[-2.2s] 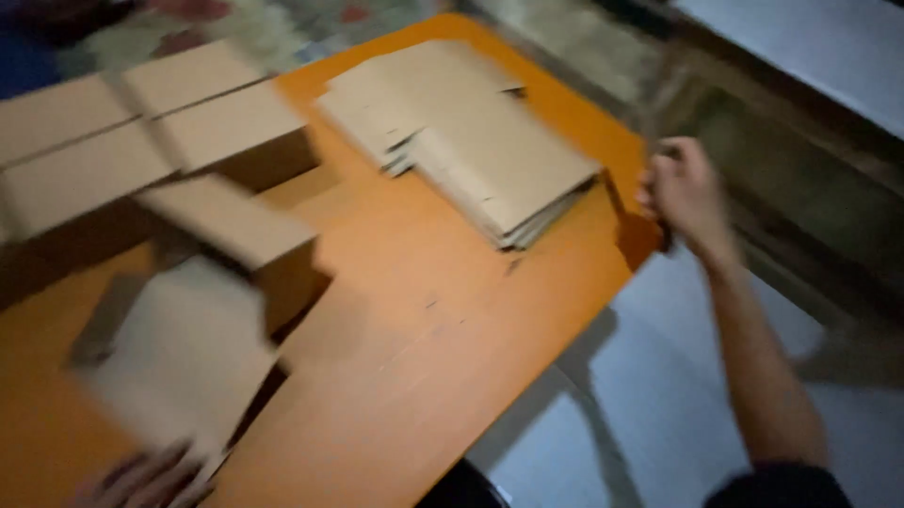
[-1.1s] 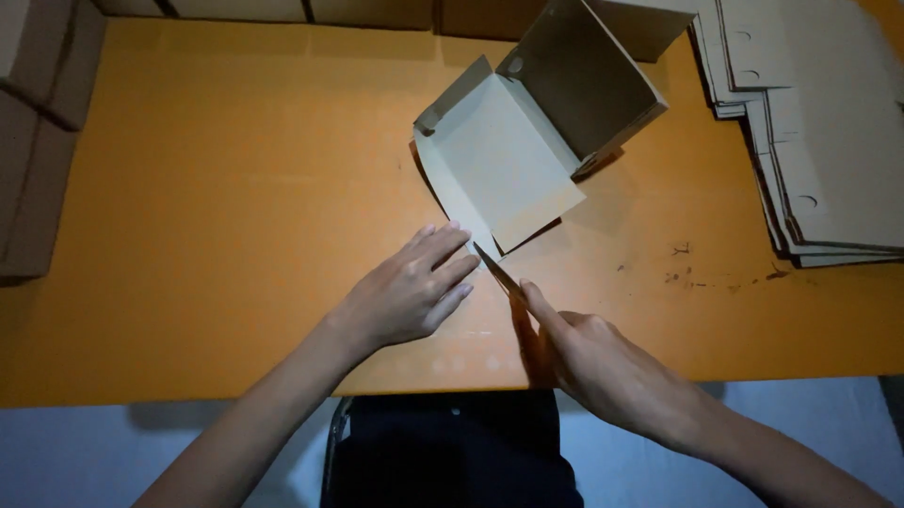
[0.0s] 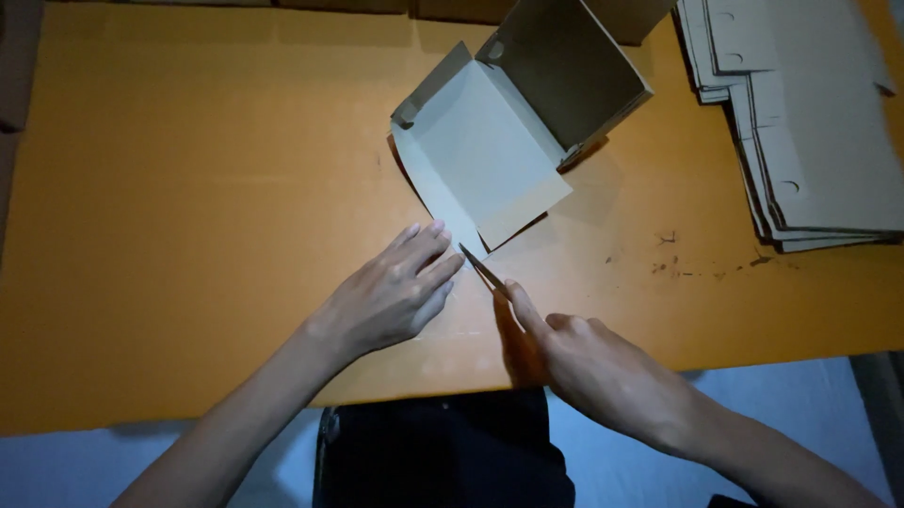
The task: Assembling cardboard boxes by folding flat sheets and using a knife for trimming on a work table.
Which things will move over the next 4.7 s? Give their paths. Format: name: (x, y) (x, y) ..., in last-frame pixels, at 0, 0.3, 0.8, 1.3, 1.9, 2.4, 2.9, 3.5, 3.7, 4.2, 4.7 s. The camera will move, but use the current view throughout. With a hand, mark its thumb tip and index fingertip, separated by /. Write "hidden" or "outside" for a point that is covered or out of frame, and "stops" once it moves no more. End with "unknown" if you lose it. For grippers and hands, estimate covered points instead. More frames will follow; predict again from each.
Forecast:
left hand: (450, 283)/(459, 260) (447, 285)/(461, 259) (442, 289)/(456, 260) (441, 287)/(458, 256) (437, 288)/(458, 258) stops
right hand: (552, 364)/(504, 290) (538, 360)/(497, 294) (568, 365)/(502, 289) (576, 366)/(500, 291) (561, 358)/(501, 290) (558, 363)/(500, 295) (565, 368)/(499, 288) (561, 366)/(498, 287) (571, 367)/(503, 287) (557, 372)/(495, 286) (522, 350)/(486, 296)

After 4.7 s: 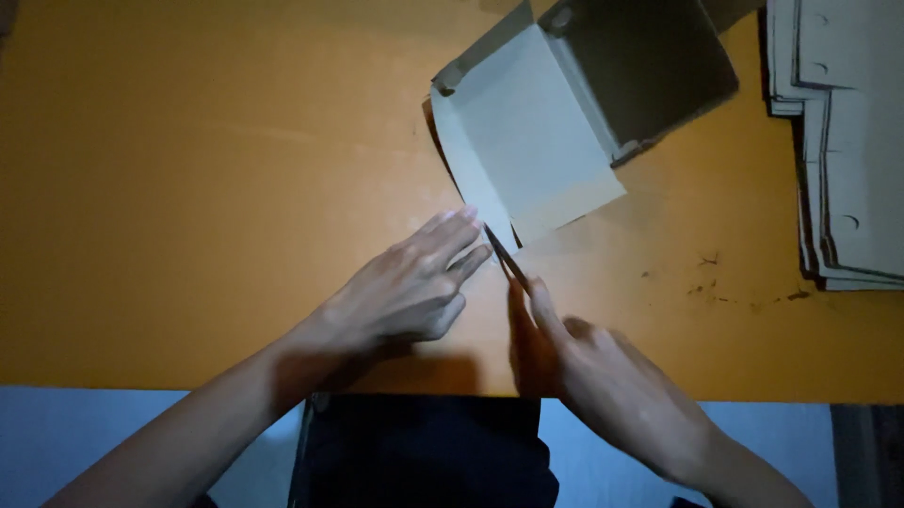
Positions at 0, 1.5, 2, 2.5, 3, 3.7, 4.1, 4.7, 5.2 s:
black-handled kitchen knife: (523, 279) (618, 336) (645, 312) (526, 249) (532, 274) (536, 313) stops
cardboard box with hinged lid: (576, 96) (575, 105) (601, 132) (611, 183) (607, 188) (604, 187) stops
left hand: (457, 282)/(485, 245) (485, 262)/(481, 246) (479, 277)/(463, 260) (459, 260)/(438, 229) (447, 229)/(442, 234) (441, 198)/(432, 215) (439, 192)/(426, 214) stops
right hand: (548, 359)/(516, 296) (618, 338)/(601, 282) (645, 290)/(617, 271) (528, 253)/(507, 221) (525, 270)/(507, 221) (491, 256)/(487, 239) (493, 249)/(486, 240) (494, 247)/(486, 239) (484, 252)/(474, 243)

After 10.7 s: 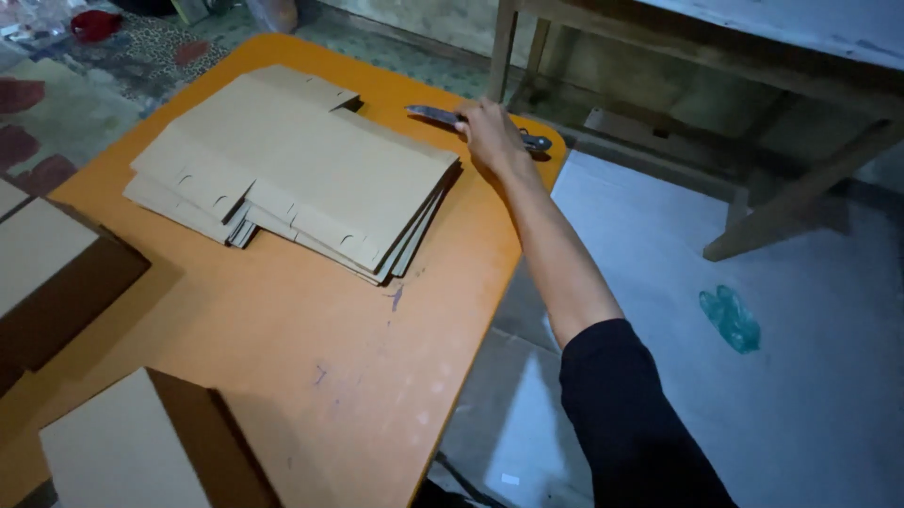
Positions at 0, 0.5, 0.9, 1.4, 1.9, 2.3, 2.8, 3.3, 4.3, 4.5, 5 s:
black-handled kitchen knife: (479, 127) (476, 114) outside stops
cardboard box with hinged lid: (141, 454) (141, 454) (269, 392) (454, 301) (497, 330) (518, 304) (499, 300) (507, 295) (515, 287) stops
right hand: (451, 124)/(461, 121) (454, 112)/(458, 104) (479, 105)/(479, 83) (518, 357)/(511, 282) (581, 387)/(577, 322) (465, 352)/(454, 331) (473, 361)/(461, 350) (457, 377)/(452, 382) (457, 403)/(469, 396) (452, 396)/(469, 396) (457, 388)/(470, 386)

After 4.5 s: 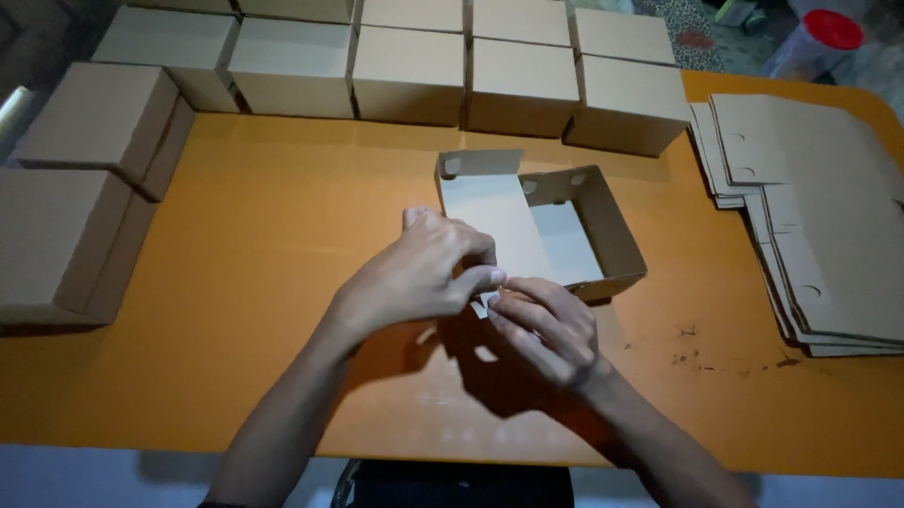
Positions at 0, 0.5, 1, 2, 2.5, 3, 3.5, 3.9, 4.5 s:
cardboard box with hinged lid: (537, 230) (536, 228) (532, 224) (535, 217) (546, 223) (546, 222) (549, 231) (517, 218) (519, 209)
left hand: (493, 273)/(482, 285) (500, 272)/(486, 281) (497, 269)/(494, 268) (494, 277)/(486, 277) (494, 290)/(493, 275) (479, 286)/(478, 270) (444, 256)/(476, 250) (437, 189)/(453, 155) (446, 171)/(458, 105)
right hand: (485, 317)/(498, 322) (489, 311)/(498, 316) (493, 293)/(489, 293) (505, 276)/(506, 281) (515, 269)/(511, 270) (501, 288)/(496, 277) (608, 223)/(610, 195) (577, 230)/(574, 229) (586, 185)/(621, 147)

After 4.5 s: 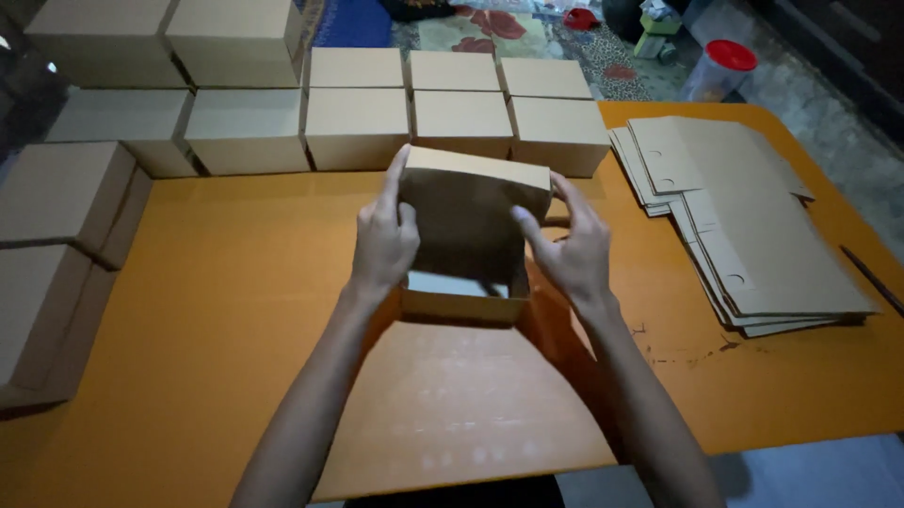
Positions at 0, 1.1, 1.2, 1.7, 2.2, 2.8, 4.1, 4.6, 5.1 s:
cardboard box with hinged lid: (469, 237) (467, 262) (465, 263) (461, 262) (460, 263) (447, 239) outside outside outside
left hand: (399, 209)/(402, 151) (410, 303)/(434, 242) (408, 310)/(433, 246) (415, 316)/(429, 261) (425, 274)/(427, 244) (418, 252)/(402, 231) outside (467, 133)/(466, 112) (646, 207)/(655, 168)
right hand: (524, 209)/(549, 174) (525, 303)/(518, 244) (528, 309)/(519, 247) (512, 314)/(511, 261) (502, 293)/(515, 264) (477, 275)/(496, 231) (379, 5)/outside (562, 127)/(552, 110) (662, 198)/(657, 176)

